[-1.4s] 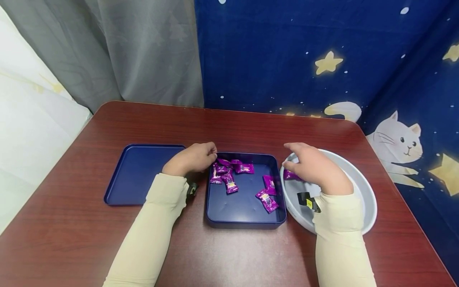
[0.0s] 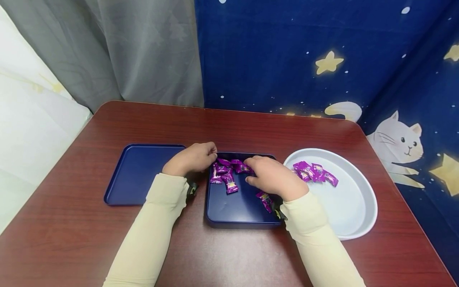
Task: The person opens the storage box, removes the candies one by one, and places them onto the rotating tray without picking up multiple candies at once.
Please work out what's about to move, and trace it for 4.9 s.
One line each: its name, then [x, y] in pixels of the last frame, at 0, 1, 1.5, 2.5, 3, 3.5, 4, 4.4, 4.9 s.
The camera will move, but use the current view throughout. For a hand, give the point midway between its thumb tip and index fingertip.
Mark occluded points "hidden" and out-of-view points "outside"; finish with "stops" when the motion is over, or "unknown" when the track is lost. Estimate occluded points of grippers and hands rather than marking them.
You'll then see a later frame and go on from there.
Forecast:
purple wrapped candy: [242, 168] [244, 176] [247, 183] [249, 179] [250, 178] [252, 177] [254, 175] [256, 173] [258, 172]
right hand: [241, 171] [240, 182] [245, 186] [244, 180] [245, 180] [247, 179] [250, 178] [250, 176] [253, 173]

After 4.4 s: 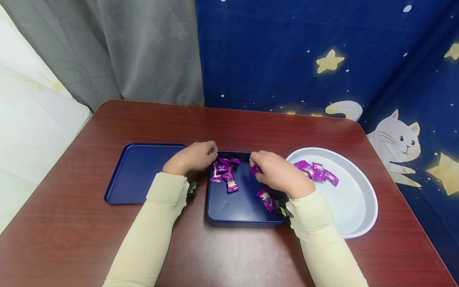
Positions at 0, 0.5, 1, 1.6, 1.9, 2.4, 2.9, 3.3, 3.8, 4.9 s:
purple wrapped candy: [255, 170] [257, 168] [272, 163] [294, 160] [299, 161] [305, 165] [308, 168] [309, 168] hidden [320, 171]
right hand: [250, 173] [253, 170] [269, 163] [291, 160] [297, 161] [301, 166] [307, 168] [306, 166] [305, 164] [250, 170]

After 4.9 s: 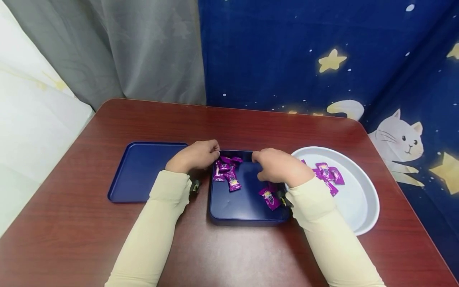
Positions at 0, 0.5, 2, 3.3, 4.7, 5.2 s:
purple wrapped candy: [273, 187] hidden hidden [253, 173] [282, 161] [304, 161]
right hand: [253, 169] [251, 175] [254, 178] [249, 174] [278, 164] [300, 163]

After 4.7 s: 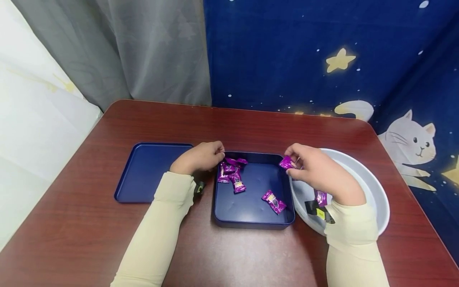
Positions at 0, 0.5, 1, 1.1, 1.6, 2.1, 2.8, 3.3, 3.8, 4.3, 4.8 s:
purple wrapped candy: [288, 163] [311, 163] [318, 173] stops
right hand: [284, 166] [307, 165] [314, 175] [314, 176] [314, 172] [310, 167] [269, 169] [252, 180] [258, 193] stops

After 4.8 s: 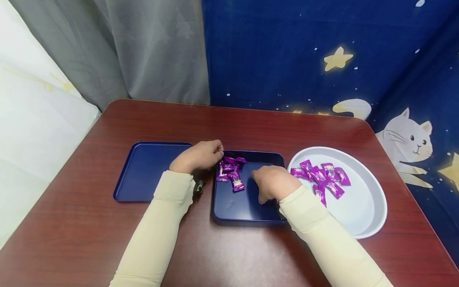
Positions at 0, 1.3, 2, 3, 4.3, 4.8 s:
purple wrapped candy: hidden [250, 184] [259, 170] [290, 158] [316, 164] [317, 166]
right hand: [256, 192] [248, 184] [256, 173] [287, 161] [314, 164] [313, 167]

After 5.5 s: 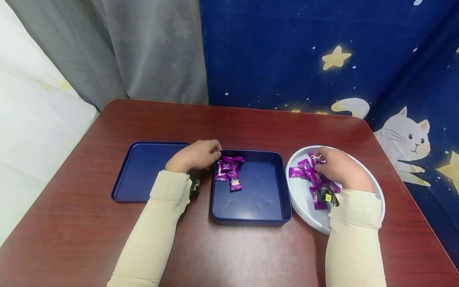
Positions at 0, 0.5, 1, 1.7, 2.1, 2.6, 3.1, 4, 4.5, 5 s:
purple wrapped candy: [238, 159] [238, 159] [238, 159] [238, 159] [238, 159] [238, 162] [240, 165] [247, 171] [248, 174] [248, 175]
right hand: [312, 163] [303, 159] [285, 155] [242, 163] [234, 163] [233, 166] [237, 174] [242, 172] [247, 174] [245, 176]

